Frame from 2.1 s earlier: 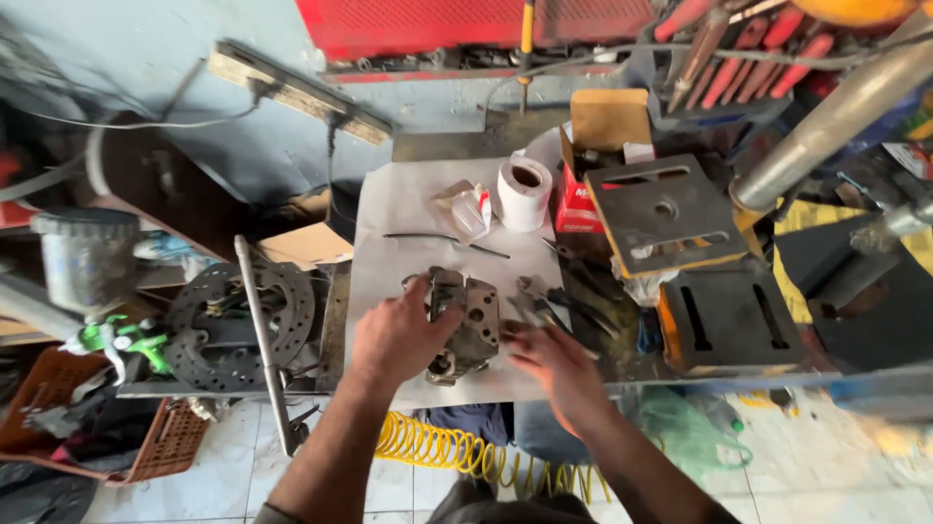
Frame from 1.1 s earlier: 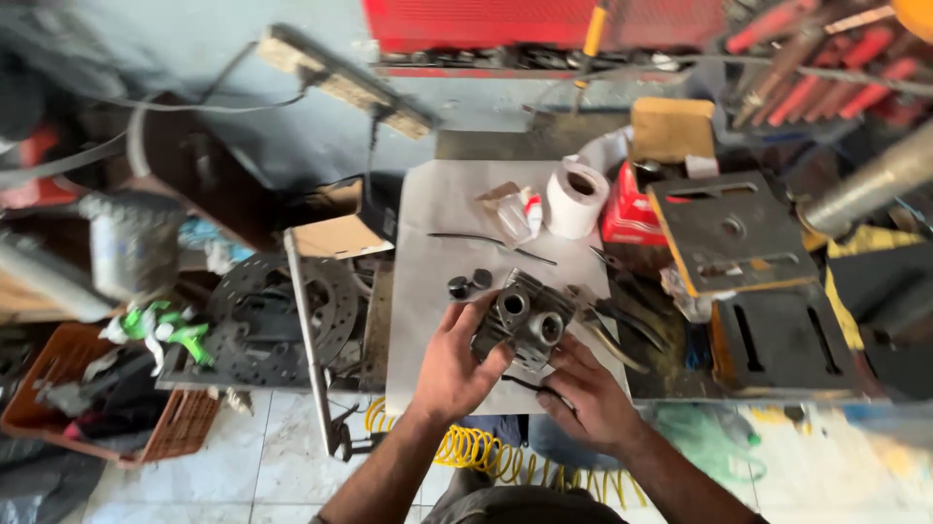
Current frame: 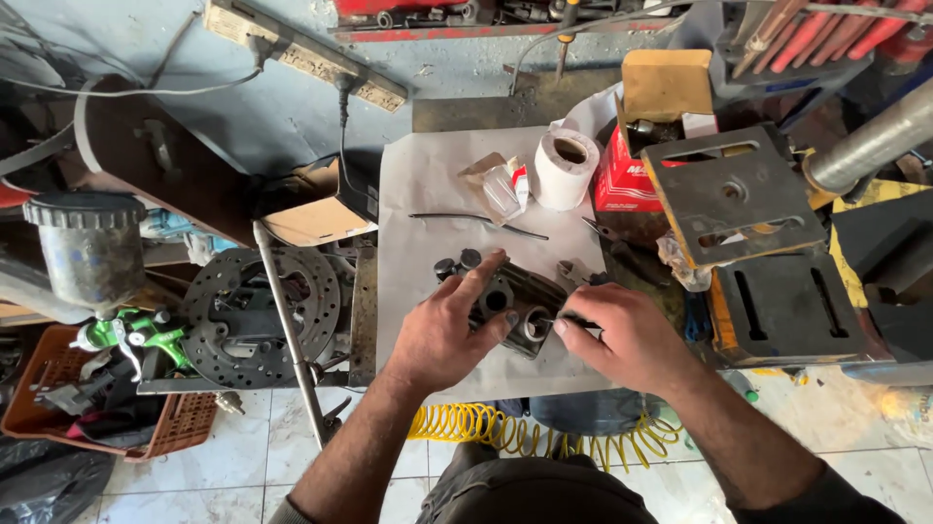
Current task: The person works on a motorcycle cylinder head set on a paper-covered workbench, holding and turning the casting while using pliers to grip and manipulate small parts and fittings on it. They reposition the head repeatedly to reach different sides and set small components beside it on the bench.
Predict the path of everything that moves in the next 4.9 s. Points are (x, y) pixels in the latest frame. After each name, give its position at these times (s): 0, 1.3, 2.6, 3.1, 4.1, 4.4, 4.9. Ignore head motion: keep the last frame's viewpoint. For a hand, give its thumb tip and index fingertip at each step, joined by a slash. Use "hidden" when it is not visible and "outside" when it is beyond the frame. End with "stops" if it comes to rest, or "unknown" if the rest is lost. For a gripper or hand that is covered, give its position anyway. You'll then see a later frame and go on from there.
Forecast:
finned metal cylinder head: (515, 306) (511, 308) (499, 306) (492, 301) stops
short black tube: (571, 320) (550, 341) (550, 341) (536, 328) (542, 314) (544, 309) (536, 316)
black-handled needle-nose pliers: (620, 249) (620, 249) (572, 415) (556, 368) (556, 359) stops
left hand: (506, 325)/(494, 251) (502, 324)/(491, 252) (490, 326)/(490, 255) (487, 315)/(483, 251) stops
right hand: (560, 326)/(571, 320) (610, 278)/(631, 243) (562, 439)/(573, 428) (549, 399)/(573, 378) (559, 401)/(580, 382) (569, 393)/(588, 377) (575, 402)/(589, 373)

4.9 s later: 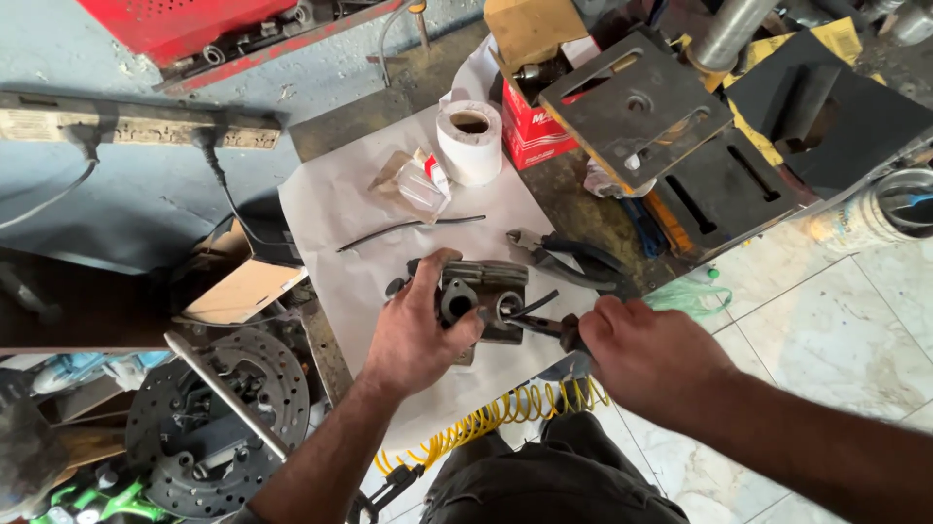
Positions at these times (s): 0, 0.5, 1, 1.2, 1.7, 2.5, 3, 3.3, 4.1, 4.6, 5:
finned metal cylinder head: (480, 303) (482, 300) (483, 300) (481, 297) (482, 298) (481, 310) (510, 319) (510, 315) (515, 310) stops
short black tube: (534, 306) (544, 290) (551, 295) (550, 293) (544, 292) (552, 324) (582, 338) (608, 321) (599, 315) (604, 313) (614, 324)
black-handled needle-nose pliers: (563, 330) (569, 321) (566, 329) (566, 324) (568, 313) (578, 239) stops
left hand: (477, 317)/(449, 253) (480, 316)/(452, 248) (482, 310)/(454, 252) (481, 310)/(454, 250) (481, 305)/(451, 243) (492, 328)/(420, 272) (517, 381)/(454, 297) (503, 371)/(464, 305) (504, 364)/(468, 303) stops
right hand: (597, 365)/(598, 332) (594, 363)/(599, 326) (594, 365)/(599, 339) (600, 361)/(599, 332) (606, 347)/(610, 318) (561, 335)/(573, 326) (621, 331)/(618, 366) (656, 292)/(644, 345) (642, 301)/(642, 328) (653, 299)/(650, 327) (656, 306)/(647, 327)

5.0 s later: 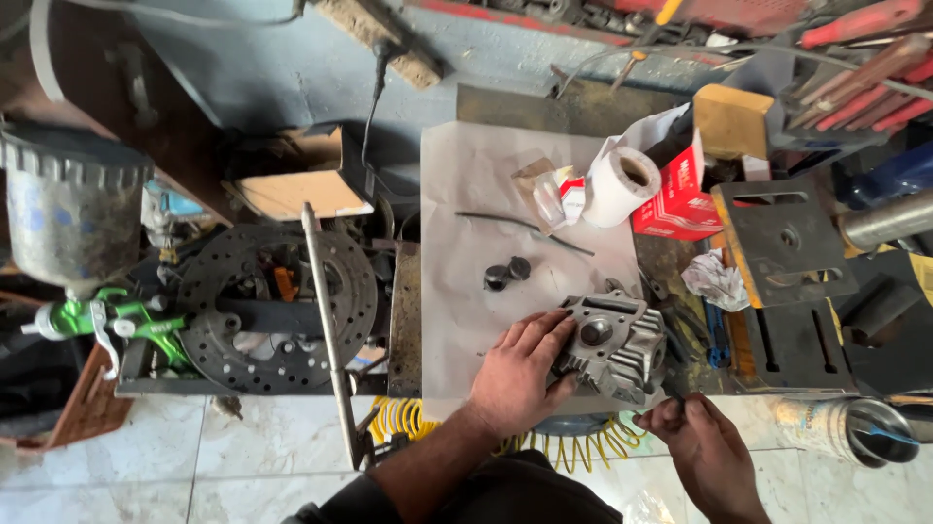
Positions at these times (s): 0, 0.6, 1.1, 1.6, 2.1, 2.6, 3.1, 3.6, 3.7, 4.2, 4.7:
short black tube: (675, 399) (632, 382) (615, 369) (609, 365) (625, 375) (636, 367) (631, 381) (644, 371) (642, 374) (650, 380) (653, 383)
left hand: (570, 381)/(569, 319) (621, 394)/(598, 318) (629, 381)/(599, 323) (618, 383)/(577, 306) (617, 406)/(576, 316) (614, 404)/(589, 327) (596, 395)/(589, 328) (597, 397)/(578, 315) (597, 399)/(572, 312) (601, 408)/(568, 316) (597, 410)/(569, 321)
right hand: (698, 402)/(682, 416) (660, 391)/(640, 421) (632, 377)/(636, 415) (632, 368)/(637, 394) (651, 374)/(642, 406) (662, 375)/(644, 387) (659, 376)/(644, 412) (671, 382)/(651, 398) (671, 387)/(651, 397) (682, 396)/(650, 427) (682, 392)/(670, 421)

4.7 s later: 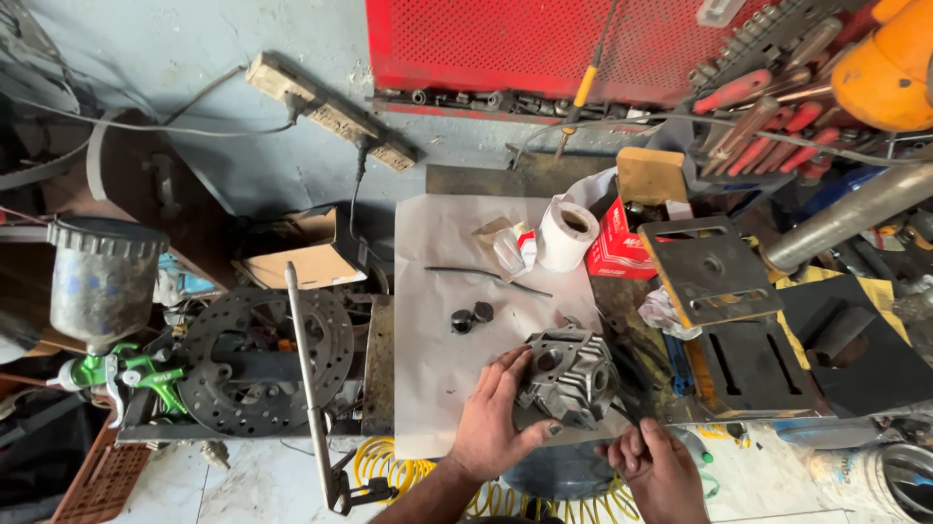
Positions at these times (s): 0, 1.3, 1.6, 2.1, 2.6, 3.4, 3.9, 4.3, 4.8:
finned metal cylinder head: (569, 378) (545, 386) (540, 382) (537, 387) (531, 383) (530, 393) stops
short black tube: (624, 415) hidden hidden hidden (512, 436) (509, 437) (515, 431) (515, 431) (525, 433)
left hand: (555, 432)/(524, 351) (534, 345)/(534, 307) (492, 359)/(484, 328) (473, 422)/(459, 390) (513, 451)/(513, 440) (507, 453)/(519, 451) (509, 447)/(526, 452) (511, 447)/(525, 449) (531, 447)/(529, 437)
right hand: (652, 421)/(643, 451) (621, 446)/(599, 401) (613, 378)/(602, 349) (596, 360)/(575, 323) (550, 440)/(532, 362) (551, 452)/(529, 369) (551, 450)/(527, 367) (549, 450)/(524, 369) (549, 453)/(524, 377)

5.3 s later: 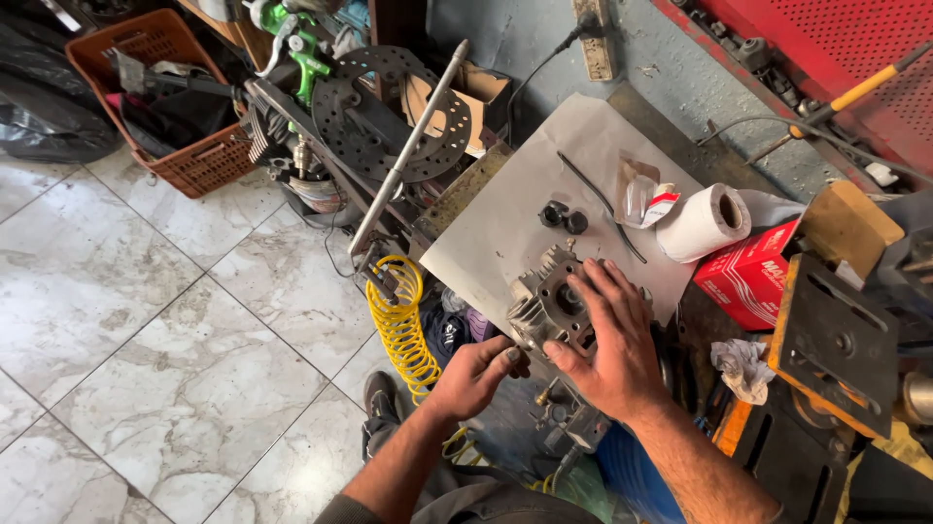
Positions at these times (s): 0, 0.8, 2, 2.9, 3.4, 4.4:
left hand: (515, 355)/(521, 366) (523, 349)/(530, 356) (523, 357)/(514, 351) (517, 355)/(513, 345) (507, 354)/(514, 356) (475, 394)/(466, 386)
right hand: (547, 346)/(575, 277) (548, 345)/(576, 277) (550, 345)/(577, 291) (548, 346)/(576, 287) (548, 348)/(572, 292) (677, 399)/(694, 371)

